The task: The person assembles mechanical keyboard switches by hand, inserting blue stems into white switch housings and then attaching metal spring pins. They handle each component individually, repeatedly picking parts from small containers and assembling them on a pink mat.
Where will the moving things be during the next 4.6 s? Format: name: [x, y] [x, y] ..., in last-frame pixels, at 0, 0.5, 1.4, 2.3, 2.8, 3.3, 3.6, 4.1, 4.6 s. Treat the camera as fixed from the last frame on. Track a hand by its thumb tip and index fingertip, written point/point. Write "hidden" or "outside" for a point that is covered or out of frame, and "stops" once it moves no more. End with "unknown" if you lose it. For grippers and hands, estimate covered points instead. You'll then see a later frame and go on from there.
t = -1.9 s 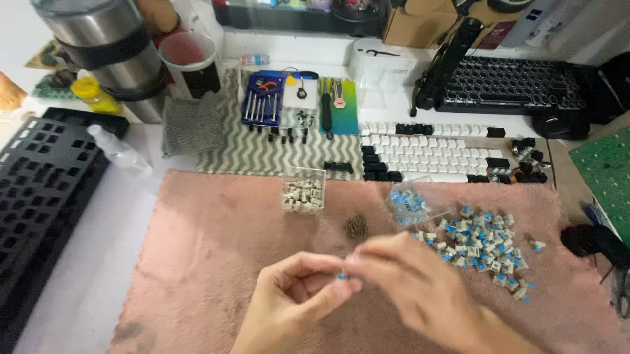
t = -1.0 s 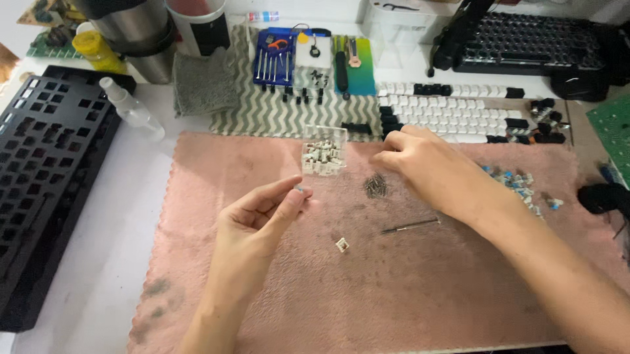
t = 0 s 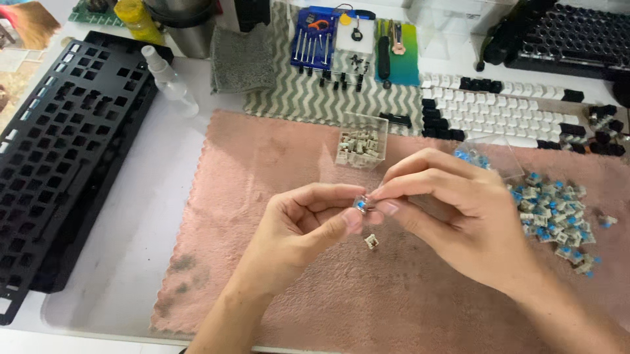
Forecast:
clear switch top with blue stem: [361, 205] [360, 202] [353, 194] [367, 210] [373, 219] [374, 221] [375, 225] [374, 232] [377, 222]
white switch bottom housing: [371, 241] [371, 241] [397, 203] [409, 215] [400, 226] [390, 229] [386, 229] [380, 237] [388, 228]
small metal spring: [371, 206] [368, 202] [361, 196] [374, 211] [382, 220] hidden hidden hidden hidden
left hand: [355, 219]/[364, 195] [354, 214]/[366, 191] [349, 210]/[361, 181] [360, 221]/[373, 201] [366, 230]/[378, 209] [371, 234]/[378, 210] [369, 237]/[369, 221] [371, 242]/[369, 230] [382, 238]/[372, 199]
right hand: [383, 203]/[374, 198] [385, 199]/[370, 175] [403, 214]/[395, 195] [421, 224]/[411, 204] [405, 238]/[413, 198] [390, 238]/[399, 220] [390, 235]/[397, 220] [393, 236]/[397, 236] [399, 230]/[406, 221]

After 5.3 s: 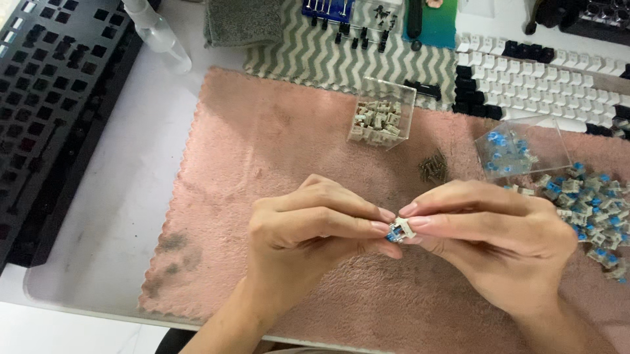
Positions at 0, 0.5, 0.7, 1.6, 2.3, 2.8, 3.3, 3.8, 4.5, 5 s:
clear switch top with blue stem: [395, 234] [394, 224] [396, 222] [395, 216] [394, 217] [394, 220] [394, 223] [395, 221] [391, 222] [384, 224]
left hand: [393, 248]/[382, 234] [379, 226]/[387, 219] [383, 226]/[390, 217] [382, 217]/[394, 207] [388, 226]/[385, 224] [390, 233]/[385, 227] [387, 228]/[384, 228] [387, 227]/[387, 225] [391, 243]/[389, 210] [386, 241]/[390, 207]
right hand: [413, 239]/[415, 227] [406, 230]/[417, 221] [409, 235]/[421, 222] [410, 237]/[415, 230] [408, 234]/[420, 225] [412, 235]/[418, 232] [413, 237]/[422, 233] [414, 242]/[419, 233] [424, 228]/[414, 216] [406, 225]/[397, 214]

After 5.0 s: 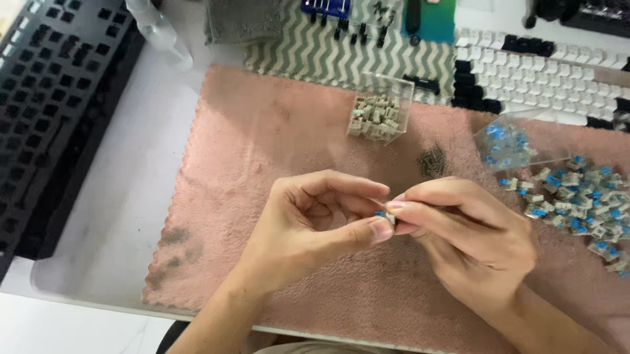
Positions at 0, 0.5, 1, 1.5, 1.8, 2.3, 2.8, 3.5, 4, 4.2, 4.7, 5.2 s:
clear switch top with blue stem: [382, 215] [402, 250] [469, 313] [588, 252] hidden hidden hidden hidden hidden hidden hidden hidden
white switch bottom housing: [391, 217] [414, 251] [480, 310] [596, 254] hidden hidden hidden hidden hidden hidden hidden hidden
blue switch stem: hidden hidden hidden hidden hidden hidden hidden [507, 174] [330, 186] hidden hidden hidden
left hand: [384, 232]/[388, 198] [404, 265]/[408, 237] [477, 330]/[481, 241] [428, 266]/[447, 268] [403, 255]/[419, 251] [384, 230]/[395, 225] [376, 216]/[383, 213] [396, 212]/[426, 195] [351, 198]/[371, 164] [356, 193]/[372, 167] [339, 186]/[370, 159] [330, 185]/[360, 165]
right hand: [404, 216]/[395, 205] [431, 271]/[418, 216] [459, 313]/[465, 288] [587, 267]/[589, 245] outside [584, 143]/[564, 134] [511, 129]/[504, 135] [533, 187]/[514, 190] [560, 135]/[552, 127] [515, 138]/[511, 131] [555, 127]/[554, 118] [550, 137]/[558, 123]

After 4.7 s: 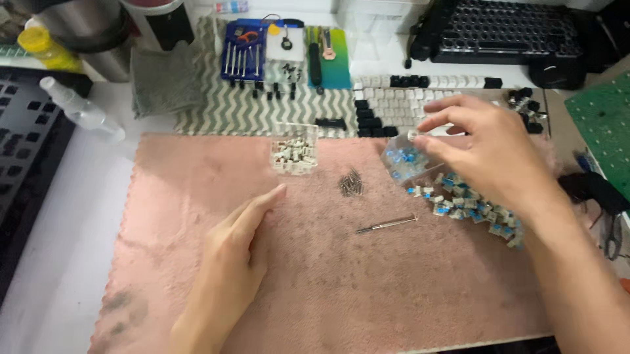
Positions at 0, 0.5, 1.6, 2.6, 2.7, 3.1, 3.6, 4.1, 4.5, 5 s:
blue switch stem: hidden hidden [244, 217] [257, 223] stops
blue switch stem: hidden hidden [249, 209] [267, 220] stops
clear switch top housing: [413, 136] [417, 140] hidden hidden hidden [320, 237] [329, 235] [333, 242] [340, 244] [339, 233]
left hand: [262, 220]/[283, 192] [257, 221]/[278, 199] [253, 212]/[268, 192] [290, 251]/[274, 192] [291, 252]/[274, 202] [283, 241]/[281, 220] [290, 242]/[276, 226] [289, 241]/[271, 233] [290, 244]/[273, 237] [292, 254]/[274, 239]
right hand: [418, 143]/[419, 137] [419, 151]/[423, 139] [382, 131]/[410, 132] [304, 229]/[315, 227] [295, 240]/[301, 235] [326, 239]/[319, 246] [329, 237]/[316, 226] [332, 248]/[320, 231] [337, 253]/[337, 242] [341, 238]/[322, 220]

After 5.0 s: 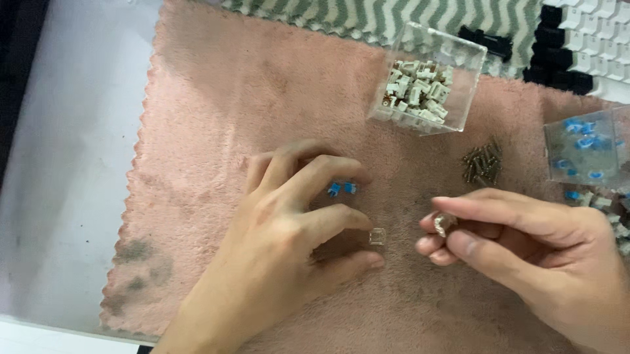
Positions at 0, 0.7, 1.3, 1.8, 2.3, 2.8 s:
blue switch stem: [349, 188] [349, 188] [349, 188] [349, 188] [349, 187] [405, 232]
clear switch top housing: [444, 224] [430, 232] [412, 231] [398, 230] stops
left hand: [387, 260]/[362, 229] [380, 246]/[361, 230] [320, 182]/[346, 176] [309, 185]/[344, 172] [347, 204]/[363, 154] [399, 245]/[411, 185]
right hand: [458, 245]/[434, 208] [435, 252]/[426, 218] [435, 244]/[408, 236] [401, 262]/[409, 212] [412, 249]/[408, 200] [421, 239]/[423, 230]

